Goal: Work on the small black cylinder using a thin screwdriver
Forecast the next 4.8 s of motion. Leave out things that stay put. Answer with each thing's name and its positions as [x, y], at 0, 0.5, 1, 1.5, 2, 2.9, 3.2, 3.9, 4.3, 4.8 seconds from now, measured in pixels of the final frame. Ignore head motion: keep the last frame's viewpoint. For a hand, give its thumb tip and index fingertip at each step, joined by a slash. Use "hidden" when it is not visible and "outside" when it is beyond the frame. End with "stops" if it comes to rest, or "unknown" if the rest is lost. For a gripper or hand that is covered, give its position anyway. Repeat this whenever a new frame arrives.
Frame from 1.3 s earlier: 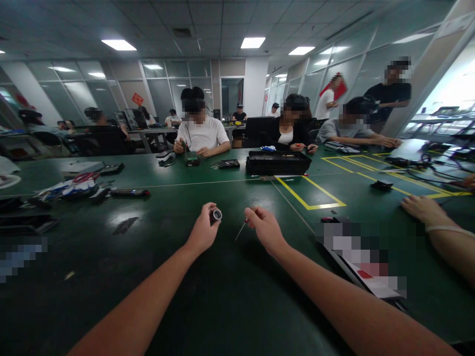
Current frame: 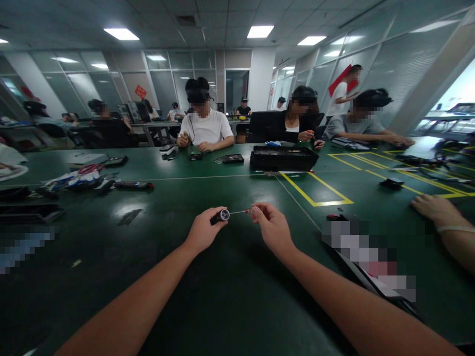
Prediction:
thin red-handled screwdriver: [246, 212] [247, 211] [246, 216] [243, 216] [244, 220] [245, 215] [246, 217] [246, 213] [253, 213] [257, 205]
right hand: [253, 207]/[250, 207] [255, 205]/[252, 209] [250, 208]/[259, 227] [245, 213]/[254, 224] [248, 213]/[242, 218] [249, 216]/[249, 212] [250, 213]/[245, 213] [251, 212]/[250, 210] [264, 202]/[259, 207] [266, 201]/[264, 201]

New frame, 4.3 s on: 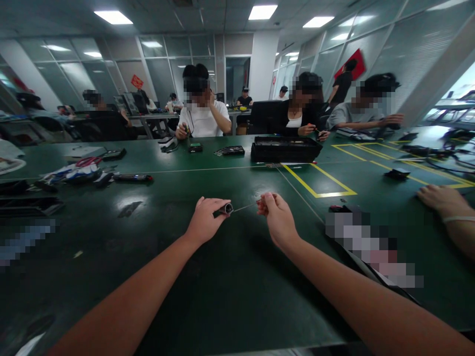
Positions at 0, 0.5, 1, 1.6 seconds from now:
small black cylinder with silver rim: [225, 210] [223, 208] [225, 210] [213, 203]
left hand: [226, 213]/[230, 201] [227, 214]/[229, 199] [229, 215]/[231, 202] [221, 204]/[220, 197]

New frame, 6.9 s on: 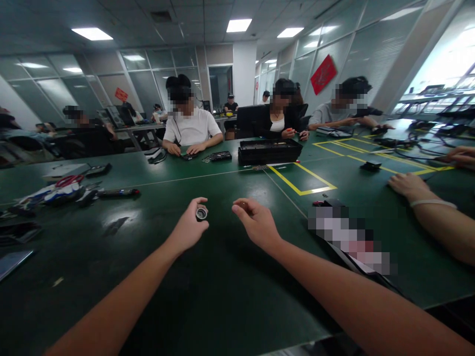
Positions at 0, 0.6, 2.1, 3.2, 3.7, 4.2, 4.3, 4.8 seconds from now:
small black cylinder with silver rim: [201, 213] [206, 217] [205, 217] [208, 220] stops
left hand: [205, 224]/[207, 202] [210, 221]/[211, 208] [210, 220]/[211, 207] [211, 221]/[215, 211] stops
right hand: [234, 208]/[232, 206] [234, 211]/[230, 204] [231, 211]/[246, 230] [239, 201]/[246, 224] [238, 203]/[246, 226] [239, 200]/[247, 224] [237, 201]/[247, 225] [230, 213]/[244, 229]

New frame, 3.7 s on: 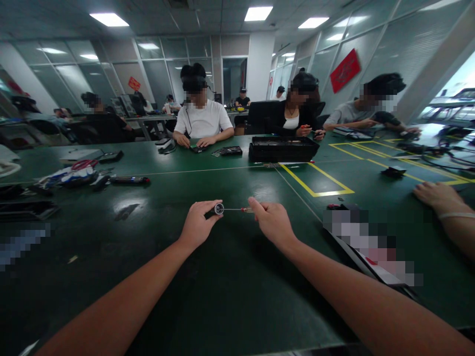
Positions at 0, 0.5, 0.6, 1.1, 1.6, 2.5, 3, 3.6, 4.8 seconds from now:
right hand: [250, 198]/[257, 222] [252, 196]/[258, 221] [250, 197]/[257, 222] [242, 207]/[255, 225] [245, 209]/[241, 206] [248, 205]/[242, 200] [249, 204]/[242, 206] [250, 206]/[244, 199] [257, 195]/[254, 198]

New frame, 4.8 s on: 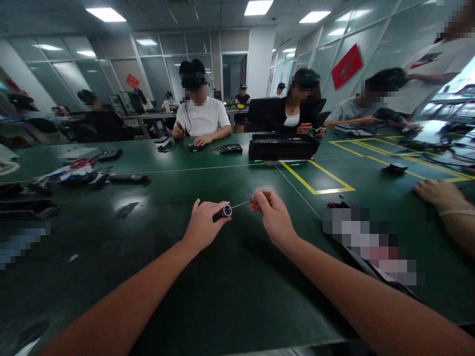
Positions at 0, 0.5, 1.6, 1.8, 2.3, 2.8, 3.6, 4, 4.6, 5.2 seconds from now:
right hand: [257, 193]/[254, 196] [248, 198]/[250, 206] [262, 190]/[260, 196] [258, 192]/[255, 197] [252, 195]/[251, 200] [247, 197]/[258, 216] [249, 204]/[244, 203] [251, 203]/[246, 201] [257, 195]/[253, 198] [251, 201]/[248, 200]

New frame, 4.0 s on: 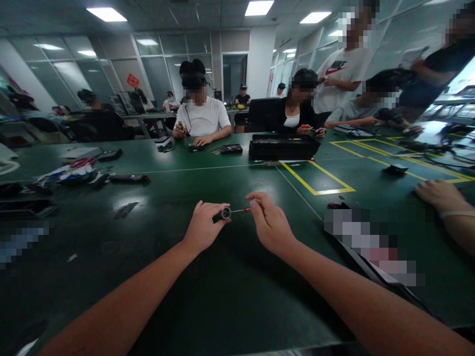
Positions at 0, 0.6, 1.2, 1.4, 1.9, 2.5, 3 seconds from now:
right hand: [252, 203]/[246, 201] [257, 195]/[253, 198] [252, 201]/[249, 200] [245, 204]/[247, 207] [244, 209]/[242, 209] [250, 205]/[248, 199] [254, 198]/[252, 198]

